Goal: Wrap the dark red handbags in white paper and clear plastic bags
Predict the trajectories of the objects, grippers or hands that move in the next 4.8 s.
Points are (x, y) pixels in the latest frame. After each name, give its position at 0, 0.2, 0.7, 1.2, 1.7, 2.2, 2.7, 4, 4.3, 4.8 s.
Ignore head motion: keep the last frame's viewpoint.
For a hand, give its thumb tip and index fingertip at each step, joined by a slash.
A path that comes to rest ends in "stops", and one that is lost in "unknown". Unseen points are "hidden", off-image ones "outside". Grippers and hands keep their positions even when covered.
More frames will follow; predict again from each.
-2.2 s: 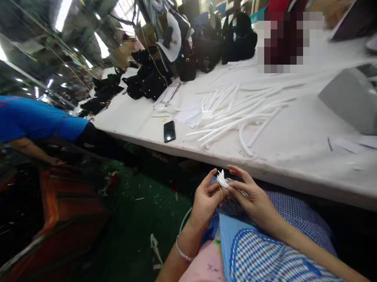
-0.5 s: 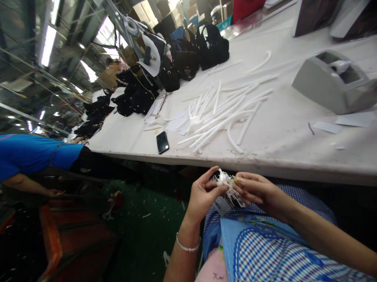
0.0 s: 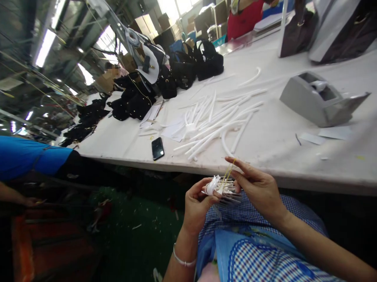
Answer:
bundle of hang tags with white strings: (222, 190) (227, 189) (224, 190) (227, 196) (218, 191) (221, 182) (244, 174) (297, 170) (300, 174) (306, 175)
left hand: (221, 197)/(212, 180) (230, 205)/(229, 194) (213, 185)/(205, 175) (222, 195)/(218, 182) (214, 181)/(208, 169) (220, 178)/(212, 167) (235, 165)/(226, 153) (299, 153)/(286, 143) (313, 157)/(308, 146) (312, 160)/(316, 127)
right hand: (231, 171)/(228, 158) (229, 162)/(225, 155) (237, 176)/(243, 185) (236, 172)/(230, 164) (234, 167)/(225, 167) (223, 185)/(223, 187) (257, 170)/(252, 171) (333, 140)/outside (297, 171)/(310, 127) (297, 170)/(303, 137)

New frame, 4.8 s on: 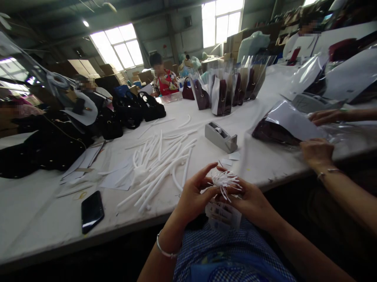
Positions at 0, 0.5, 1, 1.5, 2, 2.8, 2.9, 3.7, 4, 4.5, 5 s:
bundle of hang tags with white strings: (224, 200) (222, 205) (226, 205) (226, 202) (222, 199) (219, 201) (220, 201) (223, 214) (224, 223) (213, 210) (230, 208)
left hand: (222, 188)/(218, 164) (221, 195)/(224, 169) (227, 206)/(223, 170) (205, 201)/(213, 186) (201, 193)/(190, 172) (228, 205)/(209, 166) (226, 198)/(213, 168) (230, 210)/(214, 170) (234, 222)/(219, 176) (199, 184)/(199, 178) (225, 204)/(225, 195)
right hand: (219, 197)/(216, 169) (220, 206)/(217, 167) (222, 208)/(217, 171) (235, 178)/(230, 168) (232, 184)/(232, 169) (221, 195)/(216, 181) (221, 192)/(217, 178) (227, 198)/(213, 197) (226, 207)/(214, 211) (241, 198)/(243, 202) (234, 177)/(240, 163)

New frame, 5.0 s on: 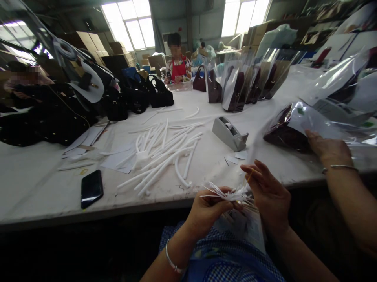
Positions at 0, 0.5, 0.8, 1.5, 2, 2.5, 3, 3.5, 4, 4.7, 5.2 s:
bundle of hang tags with white strings: (237, 205) (223, 199) (218, 203) (224, 216) (229, 204) (226, 208) (228, 214) (237, 216) (231, 219) (230, 221) (233, 217)
left hand: (233, 201)/(232, 192) (234, 198)/(229, 177) (220, 185)/(207, 158) (227, 208)/(232, 208) (215, 203)/(217, 207) (215, 211)/(219, 214) (217, 209)/(221, 211) (225, 220)/(228, 223) (222, 211)/(224, 207) (227, 207)/(228, 189) (238, 224)/(232, 189)
right hand: (245, 175)/(255, 161) (226, 204)/(223, 168) (222, 209)/(220, 168) (220, 212)/(213, 173) (240, 187)/(234, 168) (232, 201)/(225, 190) (233, 203)/(224, 196) (248, 197)/(243, 189) (256, 189)/(251, 185) (252, 193)/(247, 206) (237, 195)/(233, 202)

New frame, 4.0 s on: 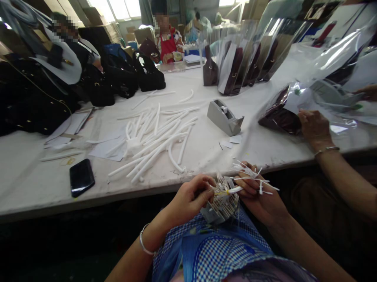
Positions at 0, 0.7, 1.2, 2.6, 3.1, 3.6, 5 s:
bundle of hang tags with white strings: (223, 200) (222, 202) (225, 197) hidden hidden (206, 208) (214, 192)
left hand: (215, 192)/(216, 189) (219, 189)/(221, 172) (230, 204)/(226, 172) unknown
right hand: (249, 171)/(244, 167) (245, 174)/(239, 186) (230, 177)/(225, 184) unknown

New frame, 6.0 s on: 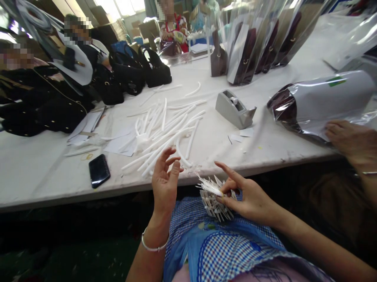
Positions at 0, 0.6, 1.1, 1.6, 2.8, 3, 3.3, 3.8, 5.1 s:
bundle of hang tags with white strings: (216, 199) (224, 202) (220, 194) (222, 201) (230, 203) (226, 203) (221, 205) (223, 203) (226, 199)
left hand: (183, 164)/(176, 151) (216, 207)/(217, 209) (208, 210)/(213, 209) (211, 218)/(218, 217) (219, 210)/(220, 197) (216, 209)/(218, 196) (213, 205)/(215, 194) (206, 198)/(209, 179) (212, 188)/(219, 181)
right hand: (221, 197)/(216, 161) (227, 204)/(206, 176) (233, 184)/(225, 167) (238, 189)/(232, 175) (249, 184)/(245, 179) (246, 190)/(239, 185) (251, 188)/(245, 188) (249, 186)/(244, 188) (234, 198)/(231, 196)

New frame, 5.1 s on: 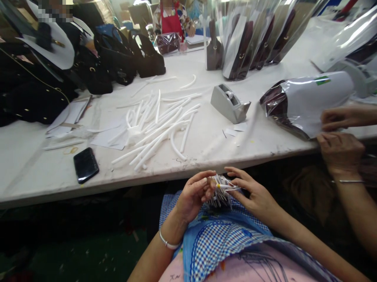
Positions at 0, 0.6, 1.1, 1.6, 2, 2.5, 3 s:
bundle of hang tags with white strings: (220, 190) (227, 189) (225, 188) (221, 185) (220, 178) (217, 183) (225, 191)
left hand: (207, 180)/(214, 174) (219, 183)/(225, 177) (215, 181)/(222, 174) (215, 182)/(220, 173) (210, 172)/(204, 155) (213, 166)/(201, 148) (233, 192)/(224, 154)
right hand: (228, 189)/(225, 188) (230, 196)/(227, 187) (240, 180)/(236, 177) (225, 181)/(220, 178) (230, 181)/(228, 186) (227, 189)/(229, 199) (230, 184)/(235, 195)

